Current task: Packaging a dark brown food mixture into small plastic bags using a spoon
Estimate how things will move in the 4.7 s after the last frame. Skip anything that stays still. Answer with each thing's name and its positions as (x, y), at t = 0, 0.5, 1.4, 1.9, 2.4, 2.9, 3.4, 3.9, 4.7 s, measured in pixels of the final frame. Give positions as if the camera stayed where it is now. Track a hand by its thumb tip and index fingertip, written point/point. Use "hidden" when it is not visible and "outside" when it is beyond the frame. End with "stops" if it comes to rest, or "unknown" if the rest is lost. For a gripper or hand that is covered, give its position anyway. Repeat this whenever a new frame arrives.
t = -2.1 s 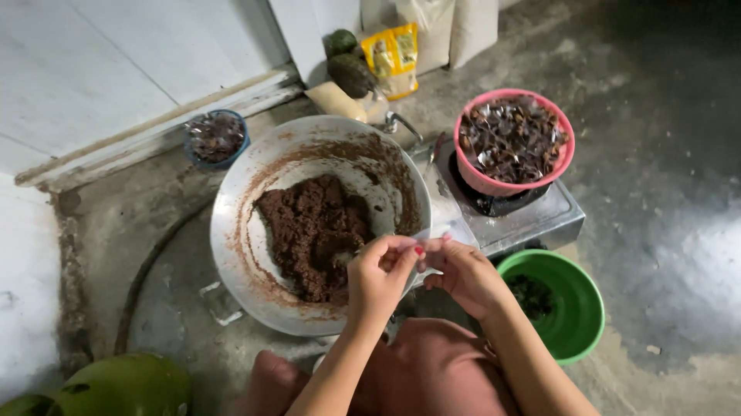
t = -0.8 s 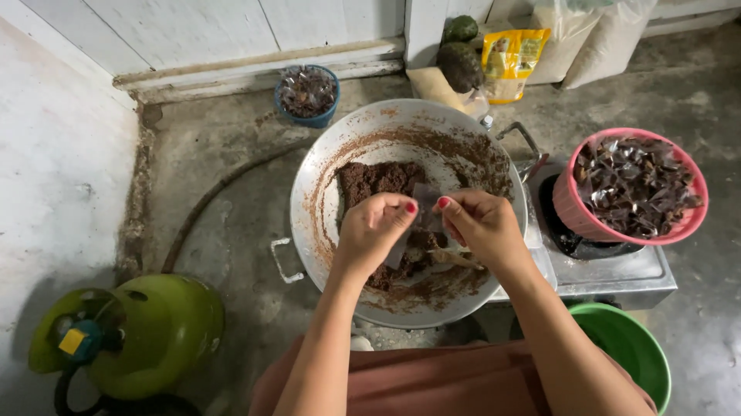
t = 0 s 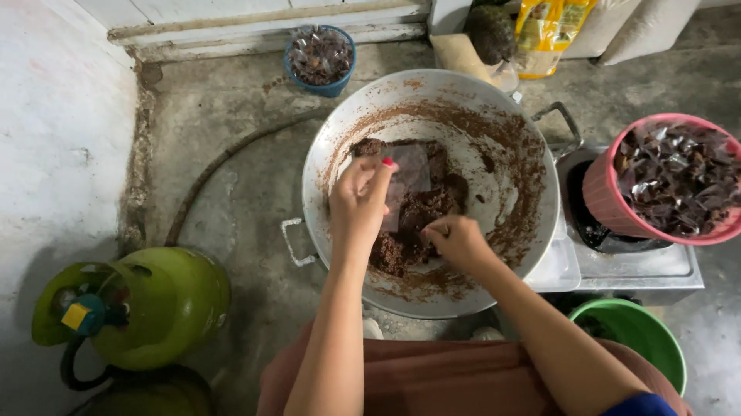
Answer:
metal spoon: hidden hidden (424, 240) (456, 183) (426, 194) (414, 195) (426, 186) (417, 193) (465, 195)
small clear plastic wrapper: (409, 169) (403, 170) (363, 165) (383, 164) (388, 163) (388, 180) (394, 176) (389, 180) (408, 177)
small clear plastic wrapper: (393, 210) (392, 219) (363, 224) hidden hidden hidden hidden hidden hidden
left hand: (391, 163)/(390, 168) (388, 169)/(395, 161) (352, 172)/(363, 167) (370, 164)/(388, 159) (377, 161)/(384, 204) (373, 169)/(379, 222) (372, 171)/(397, 153) (372, 173)/(384, 225) (374, 172)/(408, 169)
right hand: (424, 233)/(423, 234) (420, 243)/(412, 240) (445, 220)/(437, 227) (520, 194)/(501, 186) (459, 244)/(437, 219) (428, 255)/(416, 228) (442, 245)/(430, 221) (425, 262)/(416, 235) (514, 240)/(488, 220)

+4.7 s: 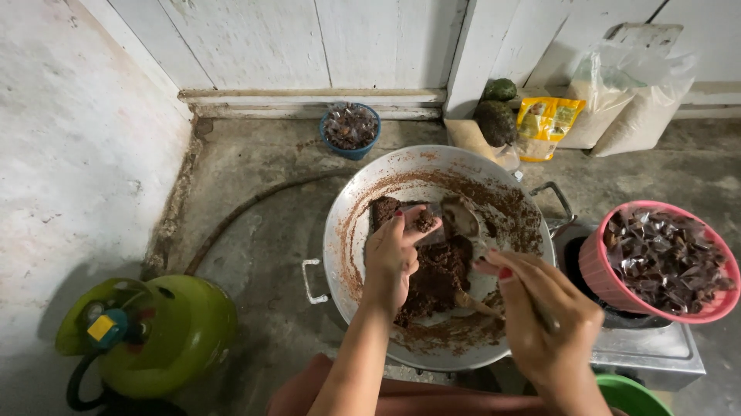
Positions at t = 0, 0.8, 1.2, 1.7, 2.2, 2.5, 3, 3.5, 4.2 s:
metal spoon: (472, 235) (472, 245) (487, 233) (490, 254) (488, 251) (486, 249) (493, 236) (446, 295) (471, 311)
small clear plastic wrapper: (425, 224) (432, 227) (434, 228) (432, 227) (433, 224) (435, 225) (428, 227) (438, 233) (453, 254)
small clear plastic wrapper: hidden hidden (420, 284) (417, 283) (416, 287) (418, 289) (410, 289) (408, 297) (405, 308)
left hand: (398, 217)/(426, 217) (413, 220)/(436, 216) (414, 220)/(439, 217) (415, 220)/(434, 214) (415, 220)/(438, 229) (419, 221)/(438, 231) (412, 226)/(427, 236) (426, 226)/(440, 231) (439, 251)/(449, 257)
right hand: (510, 272)/(490, 255) (508, 277)/(488, 258) (524, 269)/(505, 251) (525, 280)/(506, 265) (517, 277)/(501, 255) (513, 276)/(498, 255) (528, 242)/(519, 235) (474, 296)/(470, 303) (478, 265)/(475, 263)

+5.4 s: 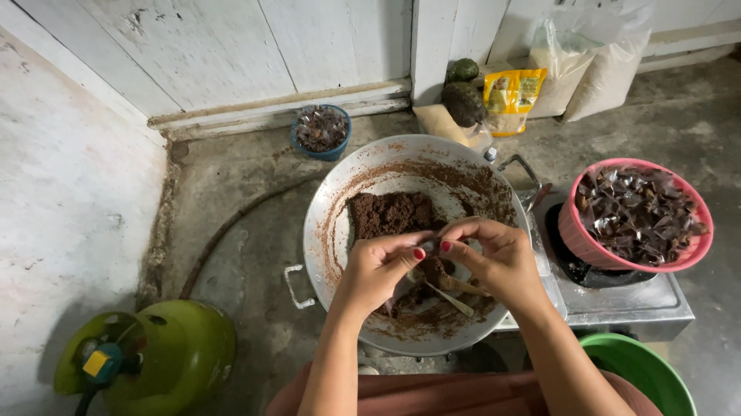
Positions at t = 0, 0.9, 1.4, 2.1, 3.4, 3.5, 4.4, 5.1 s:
small clear plastic wrapper: (389, 304) (399, 297) (405, 293) (402, 295) hidden hidden (419, 309) (425, 314)
left hand: (423, 255)/(428, 245) (439, 245)/(437, 231) (426, 240)/(428, 231) (430, 249)/(427, 237) (433, 249)/(428, 238) (416, 242)/(412, 240) (422, 243)/(427, 235) (427, 246)/(434, 236)
right hand: (441, 247)/(441, 241) (449, 240)/(453, 236) (443, 247)/(451, 226) (454, 234)/(450, 230) (441, 248)/(434, 248) (445, 242)/(441, 240) (440, 272)/(437, 238) (443, 264)/(444, 238)

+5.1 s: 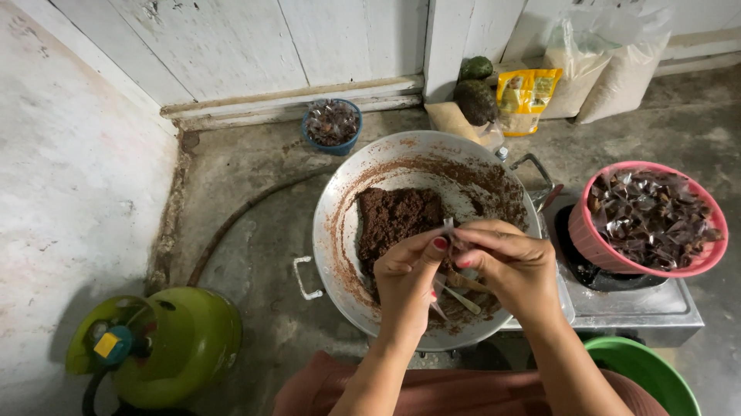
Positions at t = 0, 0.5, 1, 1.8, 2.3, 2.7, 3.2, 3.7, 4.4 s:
small clear plastic wrapper: (450, 237) (456, 238) (458, 245) (459, 245) (463, 248) (465, 251) (466, 252) (467, 255) (469, 261)
small clear plastic wrapper: (438, 307) (440, 306) (439, 311) (440, 309) (443, 309) (445, 315) (451, 320) (452, 325) (455, 326)
left hand: (442, 240)/(449, 231) (448, 249)/(448, 237) (451, 249)/(452, 242) (453, 250)/(451, 241) (459, 246)/(457, 237) (459, 252)/(458, 241) (458, 259)/(458, 247) (462, 264)/(463, 247) (470, 265)/(467, 249)
right hand: (457, 259)/(459, 233) (461, 254)/(461, 234) (466, 255)/(465, 237) (467, 251)/(468, 231) (472, 251)/(467, 235) (472, 258)/(473, 236) (468, 269)/(473, 249) (474, 271)/(478, 253) (476, 273)/(479, 256)

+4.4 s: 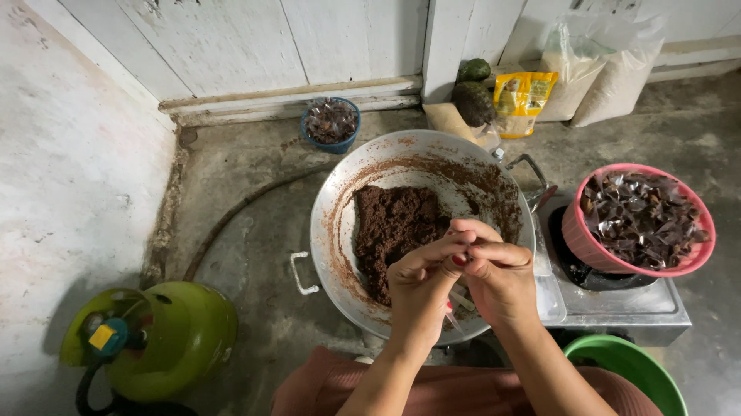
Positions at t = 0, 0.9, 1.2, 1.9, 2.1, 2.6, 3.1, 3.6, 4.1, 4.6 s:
small clear plastic wrapper: (467, 255) (450, 255) (458, 246) (464, 247) (464, 248) (466, 250) (469, 253) (470, 253) (455, 247) (459, 255)
small clear plastic wrapper: (452, 318) (432, 304) (426, 300) hidden hidden hidden hidden (439, 302) (431, 299) (442, 301)
left hand: (467, 259)/(465, 244) (443, 232)/(442, 224) (450, 246)/(444, 229) (459, 256)/(458, 245) (459, 254)/(459, 244) (461, 250)/(461, 241) (466, 248)/(464, 240) (460, 244)/(464, 242) (431, 243)/(441, 235) (459, 252)/(459, 244)
right hand: (473, 268)/(476, 251) (450, 250)/(445, 238) (472, 238)/(469, 237) (469, 258)/(470, 235) (471, 258)/(473, 237) (470, 254)/(474, 239) (470, 253)/(474, 238) (476, 254)/(476, 238) (467, 245)/(462, 242) (466, 249)/(458, 243)

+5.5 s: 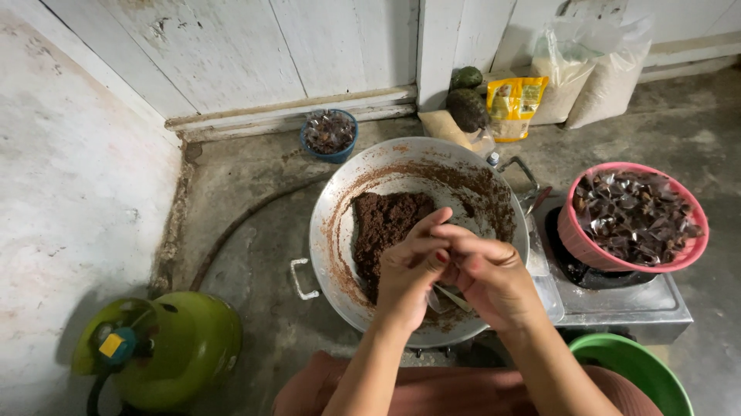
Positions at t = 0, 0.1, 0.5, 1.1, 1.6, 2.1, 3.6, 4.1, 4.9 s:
metal spoon: (450, 296) (450, 296) (450, 296) (450, 296) (450, 296) (450, 296) hidden (417, 263) (427, 278)
small clear plastic wrapper: (452, 263) (455, 262) (510, 285) hidden hidden hidden hidden hidden hidden
small clear plastic wrapper: (433, 300) (431, 299) (443, 295) (457, 290) (467, 287) (391, 232) (376, 210) (383, 210) (401, 209)
left hand: (448, 252)/(453, 240) (440, 250)/(450, 236) (414, 229)/(427, 222) (476, 303)/(470, 319) (486, 290)/(471, 260) (403, 230)/(393, 233) (368, 204)/(364, 185) (368, 200)/(371, 192) (383, 199)/(385, 196)
right hand: (471, 258)/(461, 241) (502, 240)/(463, 228) (594, 258)/(500, 242) (587, 393)/(588, 396) (591, 342)/(601, 319) (470, 290)/(480, 289) (423, 274)/(419, 261) (426, 272)/(423, 268) (450, 268)/(440, 272)

